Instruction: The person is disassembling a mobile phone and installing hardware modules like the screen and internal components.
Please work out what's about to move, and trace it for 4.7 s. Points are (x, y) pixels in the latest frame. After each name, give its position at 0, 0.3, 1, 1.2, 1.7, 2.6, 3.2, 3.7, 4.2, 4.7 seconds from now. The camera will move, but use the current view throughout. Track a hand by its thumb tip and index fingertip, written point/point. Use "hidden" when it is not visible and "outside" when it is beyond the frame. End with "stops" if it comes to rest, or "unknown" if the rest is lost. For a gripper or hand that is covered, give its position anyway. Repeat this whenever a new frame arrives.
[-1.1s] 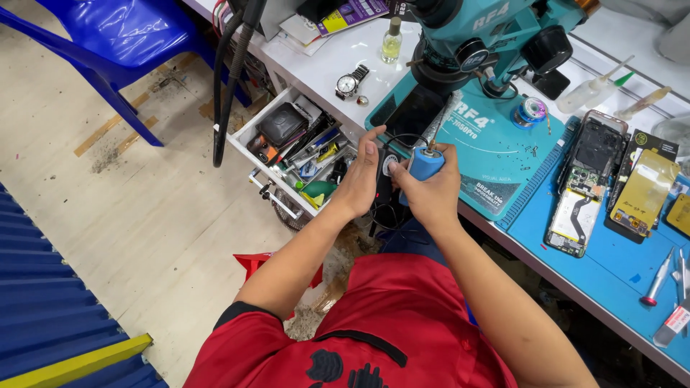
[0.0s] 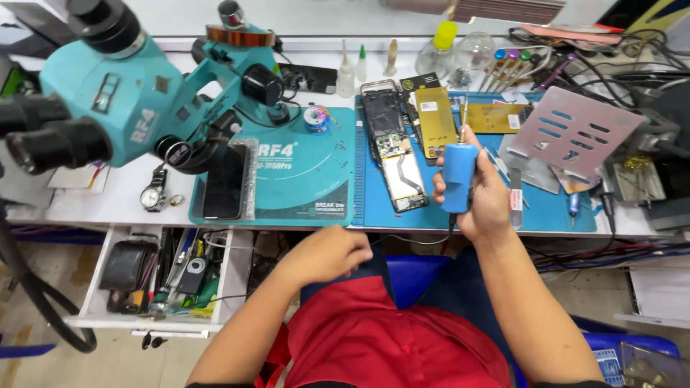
blue rotary tool: (458, 176) (449, 171) (457, 167) (452, 177) (440, 189) (464, 199) (441, 190) (450, 198) (456, 202) (465, 204)
phone midframe with circuit board: (402, 175) (402, 175) (402, 175) (402, 175) (401, 172) (401, 160) (418, 152) (402, 151) (394, 155) (425, 150)
left hand: (367, 254)/(365, 257) (393, 309)/(394, 292) (421, 262)/(431, 266) (407, 219)/(412, 228) (412, 186)/(386, 176) (400, 171)/(371, 154) (428, 168)/(412, 129) (417, 167)/(390, 147) (393, 159)/(384, 137) (436, 177)/(420, 139)
right hand: (483, 152)/(464, 128) (468, 142)/(448, 122) (474, 142)/(457, 126) (470, 155)/(447, 143) (454, 167)/(428, 154) (476, 177)/(454, 164) (420, 196)/(438, 165) (469, 178)/(443, 162) (483, 184)/(451, 167) (486, 187)/(460, 168)

